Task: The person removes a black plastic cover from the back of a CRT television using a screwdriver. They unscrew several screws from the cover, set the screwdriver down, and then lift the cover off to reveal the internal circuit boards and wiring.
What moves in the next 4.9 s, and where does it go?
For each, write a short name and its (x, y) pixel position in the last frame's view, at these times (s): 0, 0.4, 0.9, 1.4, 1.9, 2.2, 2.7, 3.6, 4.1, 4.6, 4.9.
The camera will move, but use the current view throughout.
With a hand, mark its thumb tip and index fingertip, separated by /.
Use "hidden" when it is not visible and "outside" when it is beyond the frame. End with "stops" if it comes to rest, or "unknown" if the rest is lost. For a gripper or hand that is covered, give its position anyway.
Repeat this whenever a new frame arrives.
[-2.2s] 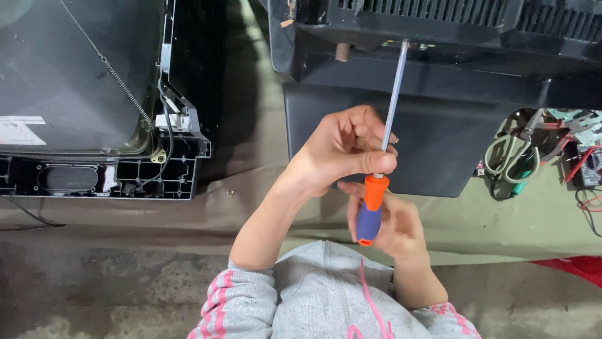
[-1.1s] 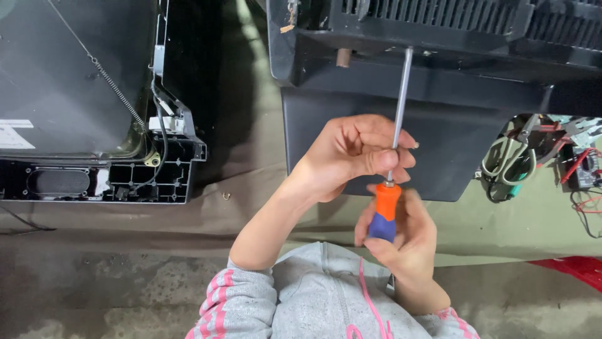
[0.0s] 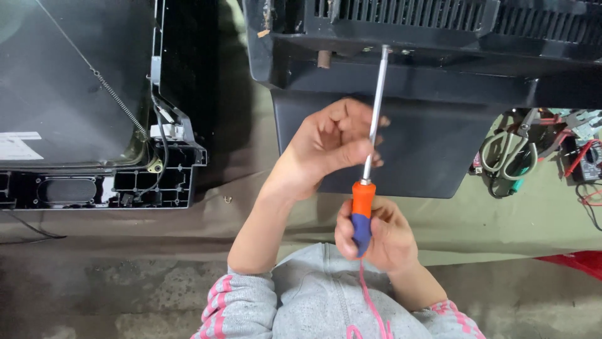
orange and blue screwdriver: (365, 183) (370, 187) (374, 193) (376, 196) (381, 195) (380, 192) (367, 189) (382, 202) (383, 204) (383, 195) (377, 195)
left hand: (368, 149)/(377, 123) (374, 177)/(394, 160) (384, 184)/(391, 163) (389, 188)/(384, 159) (370, 210)/(414, 185) (379, 212)/(405, 197) (391, 218)/(361, 197) (377, 238)/(399, 216) (381, 252)/(416, 218) (394, 242)/(397, 211) (396, 242)/(380, 202)
right hand: (374, 222)/(345, 211) (390, 223)/(337, 215) (370, 276)/(350, 228) (390, 267)/(354, 218) (397, 242)/(358, 212) (400, 235)/(365, 211) (346, 271)/(360, 227) (376, 283)/(352, 242) (395, 243)/(353, 252) (368, 258)/(354, 244) (367, 249)/(384, 230)

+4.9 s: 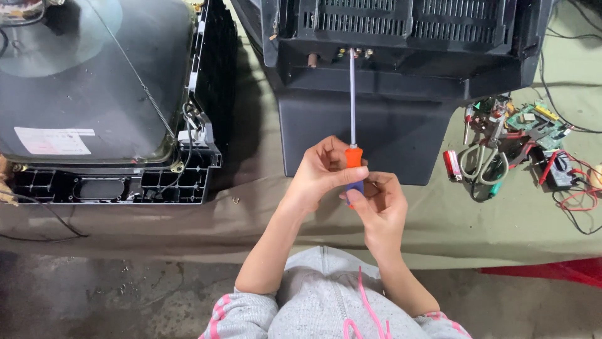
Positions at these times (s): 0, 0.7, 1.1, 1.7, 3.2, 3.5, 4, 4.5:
left hand: (368, 176)/(357, 155) (354, 171)/(366, 159) (359, 173)/(360, 152) (353, 174)/(366, 157) (350, 168)/(376, 153) (354, 175)/(368, 161) (350, 165)/(363, 144) (353, 149)/(363, 145)
right hand: (349, 191)/(363, 181) (376, 196)/(342, 193) (362, 201)/(346, 199) (366, 205)/(350, 198) (375, 202)/(343, 197) (374, 201)/(339, 202) (369, 201)/(343, 196) (371, 179)/(350, 187)

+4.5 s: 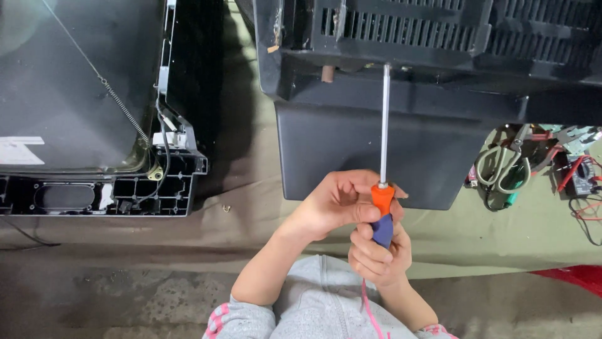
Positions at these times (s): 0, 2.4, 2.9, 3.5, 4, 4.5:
orange and blue screwdriver: (383, 186) (369, 178) (396, 183) (383, 187) (385, 176) (377, 179)
right hand: (389, 220)/(365, 235) (361, 216)/(347, 192) (413, 196)/(402, 224) (394, 202)/(375, 220) (387, 196)/(371, 198) (376, 196)/(365, 201)

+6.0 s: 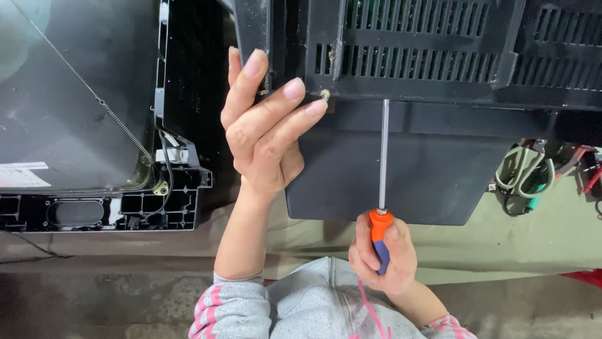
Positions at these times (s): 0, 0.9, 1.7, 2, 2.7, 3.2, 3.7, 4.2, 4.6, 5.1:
orange and blue screwdriver: (381, 210) (383, 213) (376, 216) (363, 217) (357, 211) (358, 214) (358, 216) (362, 218) (364, 221) (368, 222)
left hand: (293, 114)/(319, 105) (291, 114)/(318, 112) (391, 193)/(378, 177) (375, 178)/(376, 176) (377, 178)/(377, 169) (378, 180)/(379, 174) (377, 183)/(377, 175) (379, 183)/(380, 176) (382, 185)/(382, 176) (386, 184)/(385, 174)
right hand: (392, 228)/(362, 241) (386, 224)/(353, 247) (368, 236)/(386, 207) (363, 259)/(325, 263) (361, 251)/(323, 239) (360, 255)/(325, 239) (363, 255)/(325, 242) (366, 257)/(329, 242) (369, 260)/(332, 245) (373, 263)/(339, 247)

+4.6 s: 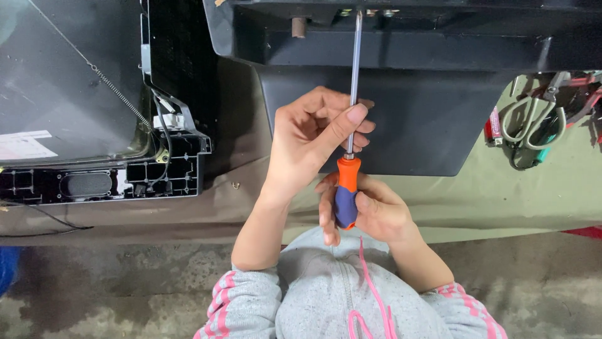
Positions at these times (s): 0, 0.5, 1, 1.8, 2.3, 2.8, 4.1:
orange and blue screwdriver: (349, 157) (352, 157) (348, 170) (356, 191) (359, 188) (356, 185) (353, 180)
left hand: (362, 113)/(364, 107) (365, 110)/(367, 105) (367, 125)/(358, 121) (362, 147)/(377, 133) (358, 140)/(375, 152) (360, 150)/(381, 115) (356, 139)/(376, 124)
right hand: (357, 199)/(321, 188) (361, 201)/(326, 187) (355, 218)/(321, 207) (375, 270)/(336, 220) (376, 256)/(327, 211) (348, 257)/(345, 209) (366, 243)/(325, 213)

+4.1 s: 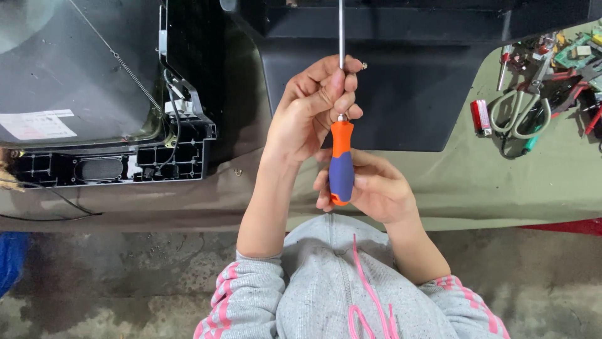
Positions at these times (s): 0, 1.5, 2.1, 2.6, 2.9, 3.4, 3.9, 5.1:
left hand: (343, 77)/(360, 67) (340, 89)/(359, 74) (353, 98)/(355, 75) (338, 90)/(354, 79) (336, 90)/(360, 75) (351, 100)/(349, 71) (338, 91)/(352, 71) (286, 148)/(297, 136)
right hand: (355, 178)/(319, 158) (346, 187)/(323, 159) (337, 200)/(335, 165) (347, 190)/(312, 166) (343, 195)/(321, 171) (333, 194)/(339, 163) (344, 187)/(320, 155) (333, 158)/(329, 132)

